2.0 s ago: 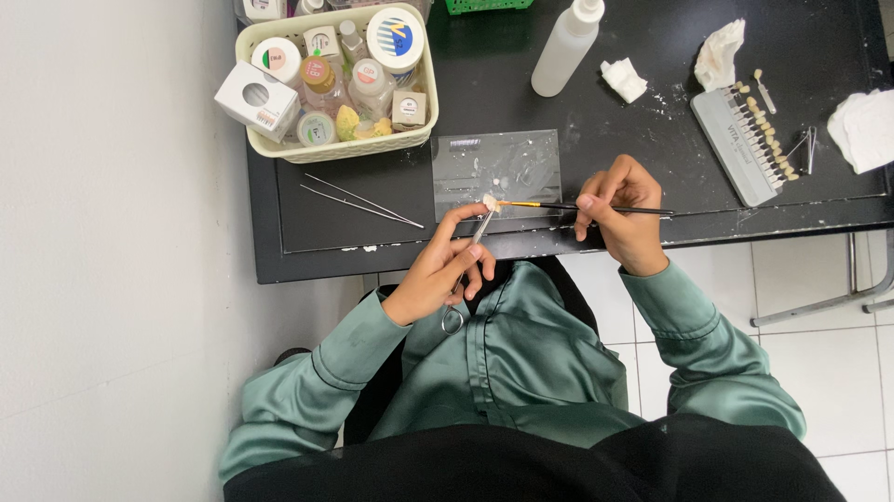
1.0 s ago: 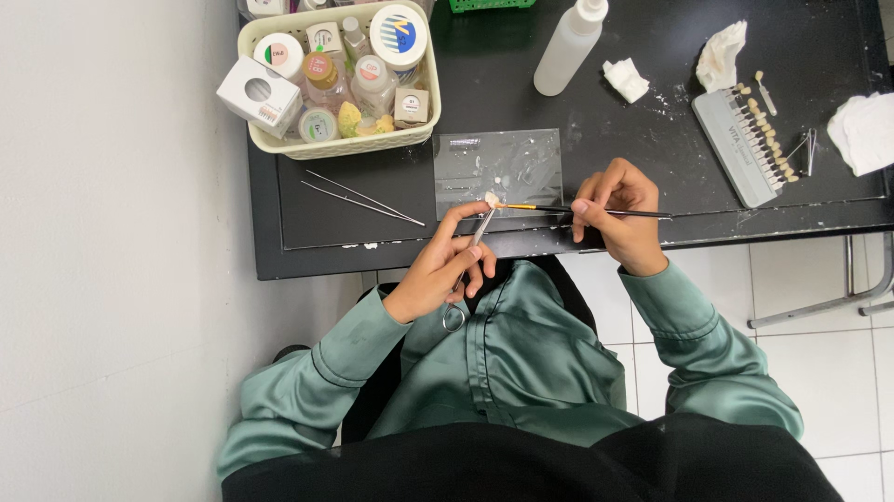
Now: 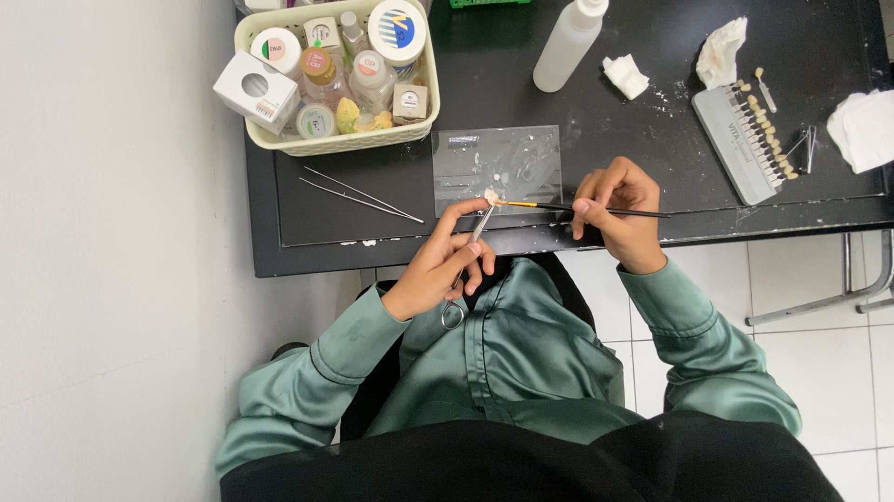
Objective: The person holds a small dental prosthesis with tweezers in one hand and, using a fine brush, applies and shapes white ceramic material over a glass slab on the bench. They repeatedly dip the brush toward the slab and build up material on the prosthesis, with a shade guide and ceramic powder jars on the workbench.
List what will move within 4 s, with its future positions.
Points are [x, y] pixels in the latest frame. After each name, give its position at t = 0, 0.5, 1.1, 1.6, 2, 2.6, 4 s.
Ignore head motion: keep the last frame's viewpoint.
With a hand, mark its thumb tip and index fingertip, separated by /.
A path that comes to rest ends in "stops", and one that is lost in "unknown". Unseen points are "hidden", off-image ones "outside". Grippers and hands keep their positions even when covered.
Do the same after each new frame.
fine black brush with gold ferrule: [581, 209] [580, 210] [580, 211] [588, 203] [538, 256] stops
left hand: [478, 247]/[488, 204] [478, 247]/[488, 204] [478, 247]/[488, 205] [478, 243]/[485, 201] [477, 238]/[474, 192] stops
right hand: [577, 201]/[605, 202] [576, 203]/[603, 204] [577, 205]/[604, 206] [589, 193]/[613, 193] [524, 254]/[543, 254] [516, 248]/[535, 250] [519, 246]/[538, 252]

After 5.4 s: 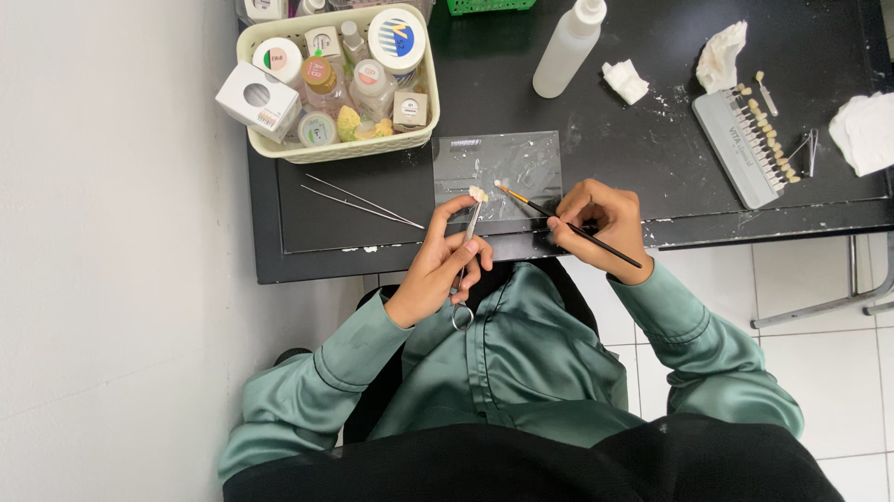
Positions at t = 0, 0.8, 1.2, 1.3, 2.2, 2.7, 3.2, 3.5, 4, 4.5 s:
fine black brush with gold ferrule: [568, 226] [561, 209] [558, 212] [557, 215] [572, 208] [570, 214] stops
right hand: [551, 222]/[568, 222] [551, 209]/[563, 203] [548, 215]/[562, 212] [547, 217]/[561, 213] [570, 210]/[588, 202] [565, 218]/[583, 210] [568, 221]/[584, 216] stops

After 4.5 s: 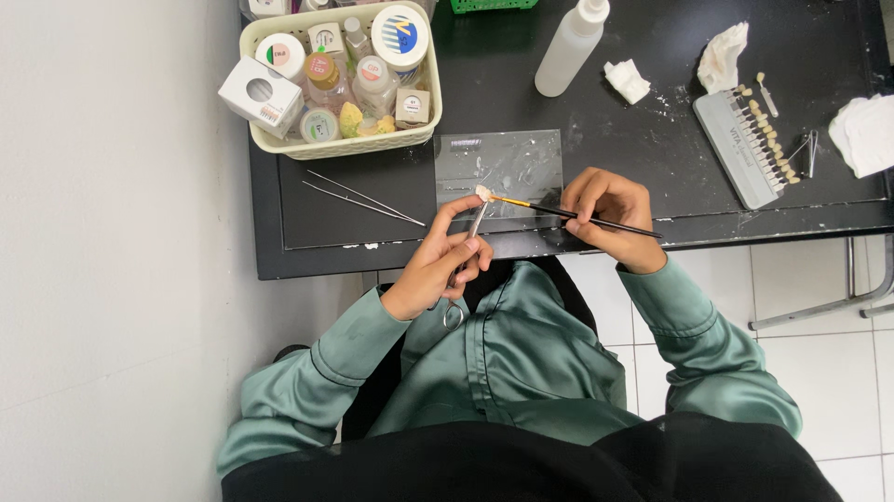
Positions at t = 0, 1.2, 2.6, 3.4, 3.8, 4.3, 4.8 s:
fine black brush with gold ferrule: [576, 216] [591, 207] [595, 227] [594, 220] [609, 188] [611, 182] [606, 181]
right hand: [569, 223]/[587, 219] [587, 208]/[602, 201] [587, 228]/[586, 213] [589, 222]/[589, 207] [612, 182]/[610, 178] [614, 177]/[615, 173] [608, 178]/[616, 171]

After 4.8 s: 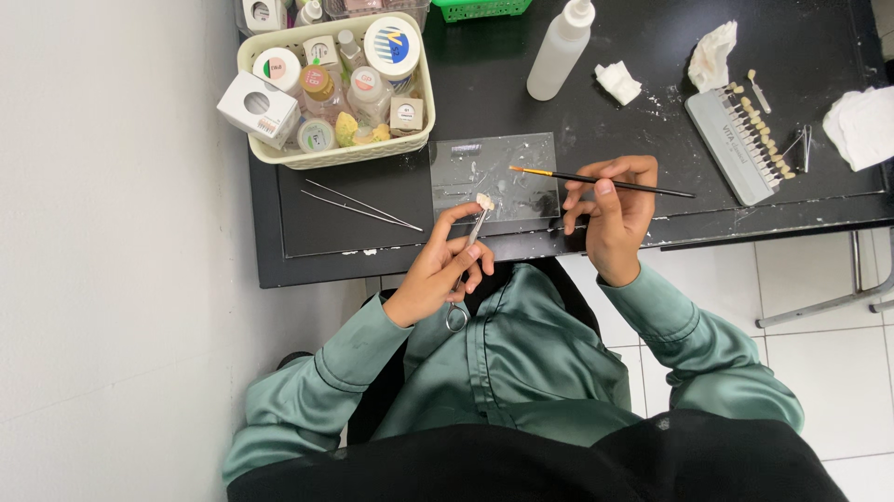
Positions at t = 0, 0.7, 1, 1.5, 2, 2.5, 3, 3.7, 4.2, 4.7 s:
fine black brush with gold ferrule: [602, 181] [587, 200] stops
right hand: [604, 179]/[612, 171] [577, 198]/[600, 189] [574, 200]/[597, 191] [577, 196]/[598, 189] stops

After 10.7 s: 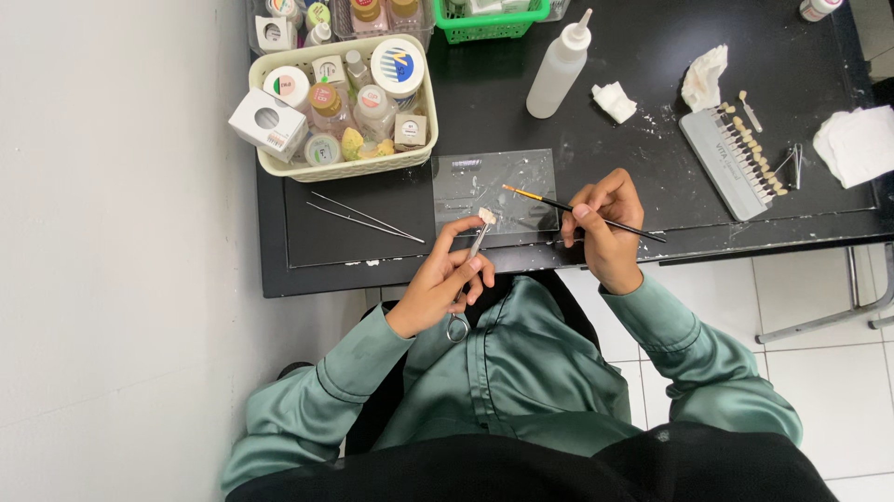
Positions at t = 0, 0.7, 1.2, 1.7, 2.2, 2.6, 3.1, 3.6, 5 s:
right hand: [577, 204]/[597, 204] [577, 204]/[597, 203] [577, 204]/[597, 203] [577, 204]/[597, 204] [577, 204]/[596, 204] [577, 204]/[597, 203] [577, 203]/[596, 203] [577, 204]/[597, 204] [594, 202]/[575, 207]

